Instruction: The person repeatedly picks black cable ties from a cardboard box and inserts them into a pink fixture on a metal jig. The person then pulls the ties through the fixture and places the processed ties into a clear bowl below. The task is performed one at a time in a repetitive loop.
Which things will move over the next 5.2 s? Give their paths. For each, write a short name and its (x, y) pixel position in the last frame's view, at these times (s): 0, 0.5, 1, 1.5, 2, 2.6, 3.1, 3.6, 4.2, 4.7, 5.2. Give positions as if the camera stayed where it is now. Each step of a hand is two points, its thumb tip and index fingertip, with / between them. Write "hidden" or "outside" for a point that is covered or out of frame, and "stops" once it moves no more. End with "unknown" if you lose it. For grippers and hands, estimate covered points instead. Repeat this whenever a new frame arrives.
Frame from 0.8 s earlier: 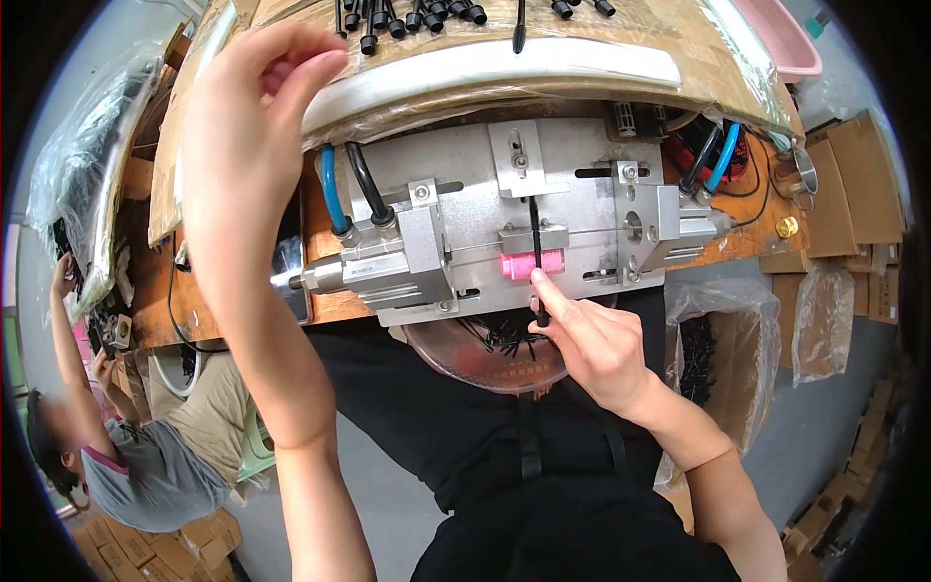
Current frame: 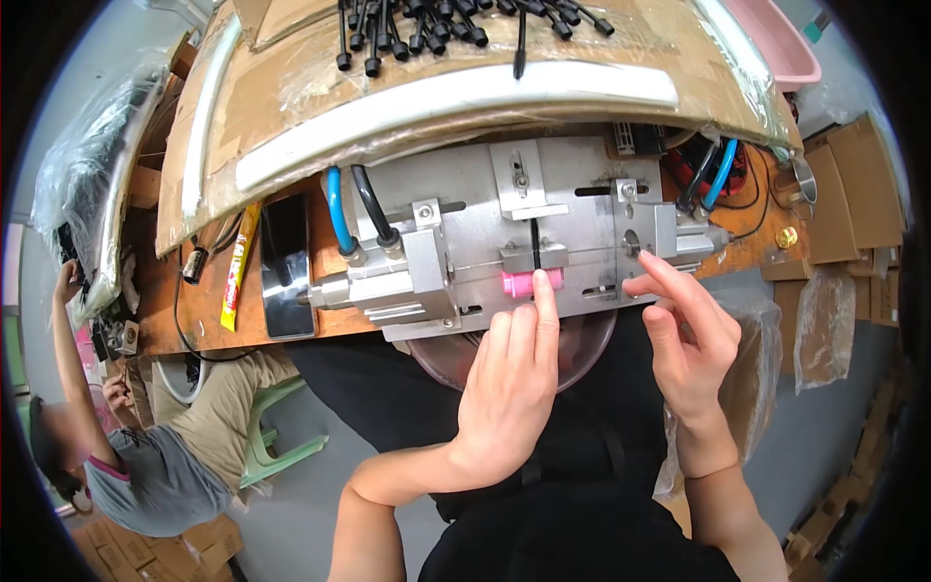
black cable tie: (537, 262) (546, 308) hidden hidden hidden hidden hidden hidden hidden hidden hidden
black cable tie: hidden outside (307, 70) (530, 258) (541, 274) hidden hidden hidden hidden hidden hidden
black cable tie: hidden hidden hidden hidden (583, 274) (536, 278) hidden hidden hidden hidden hidden
black cable tie: hidden hidden hidden hidden (293, 107) (281, 103) (535, 261) (542, 274) hidden hidden hidden
black cable tie: hidden hidden hidden hidden hidden hidden hidden (583, 271) (530, 279) hidden hidden
black cable tie: hidden hidden hidden hidden hidden hidden hidden hidden (334, 93) (532, 262) (546, 276)
left hand: (531, 347)/(539, 271) (339, 61)/(339, 43) (316, 162)/(310, 114) (533, 335)/(535, 269) (292, 139)/(305, 99) (262, 187)/(268, 127) (529, 343)/(539, 273) (401, 95)/(393, 55) (326, 160)/(328, 131) (523, 343)/(532, 272) (400, 175)/(418, 98)
right hand: (631, 300)/(643, 250) (549, 3)/outside unknown

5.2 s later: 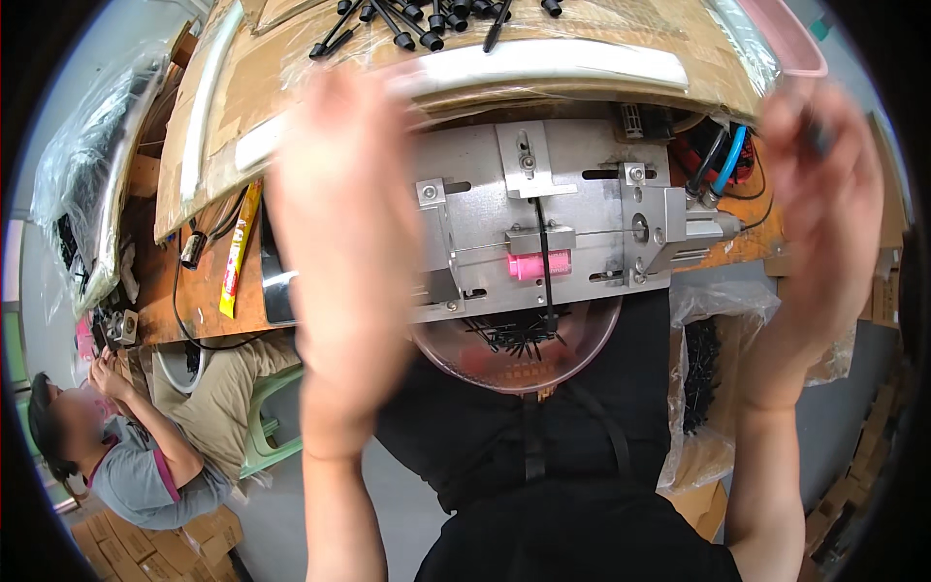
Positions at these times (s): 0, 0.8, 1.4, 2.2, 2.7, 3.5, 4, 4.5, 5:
black cable tie: (816, 137) (530, 260) hidden hidden hidden hidden hidden hidden hidden
black cable tie: hidden (261, 51) (531, 245) (539, 262) (539, 262) hidden hidden hidden hidden
black cable tie: hidden hidden hidden hidden outside (535, 248) hidden hidden hidden
black cable tie: hidden hidden hidden hidden hidden (793, 74) (540, 262) (528, 260) hidden
left hand: (392, 161)/(410, 81) (267, 105)/(272, 61) (529, 332)/(535, 252) (422, 17)/(434, 4) (329, 30)/(344, 3) (535, 328)/(537, 255) outside (360, 104)/(355, 73) (344, 113)/(366, 48)
right hand: (800, 122)/(774, 68) (545, 336)/(541, 271) (627, 302)/(634, 248) outside outside (756, 175)/(762, 126) (545, 332)/(544, 271) outside outside

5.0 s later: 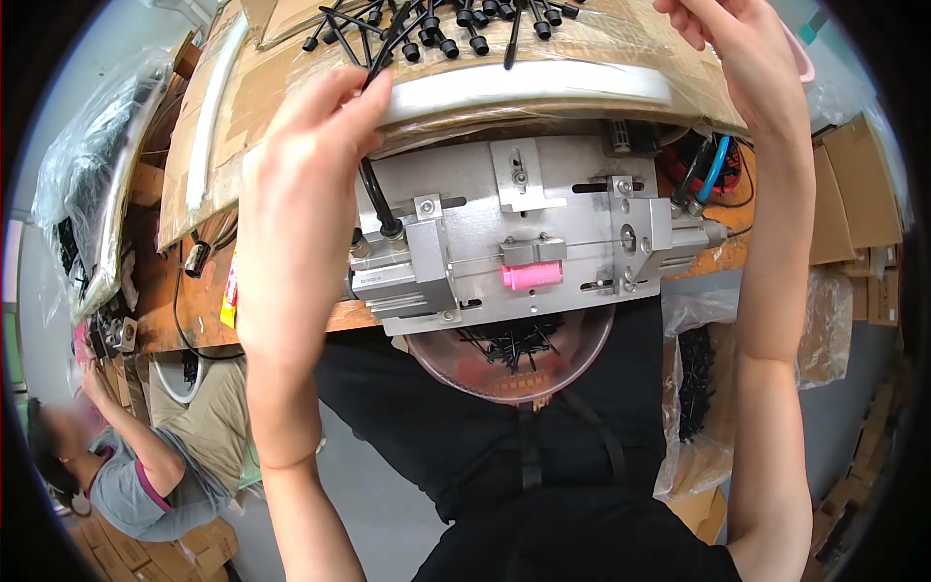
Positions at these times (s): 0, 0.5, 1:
black cable tie: (383, 55) (385, 56) (531, 255)
black cable tie: hidden (726, 21) (753, 67)
left hand: (362, 123)/(385, 62) (348, 133)/(365, 92) (526, 338)/(538, 264)
right hand: outside (750, 52)/(723, 35) (796, 134)/(765, 100)

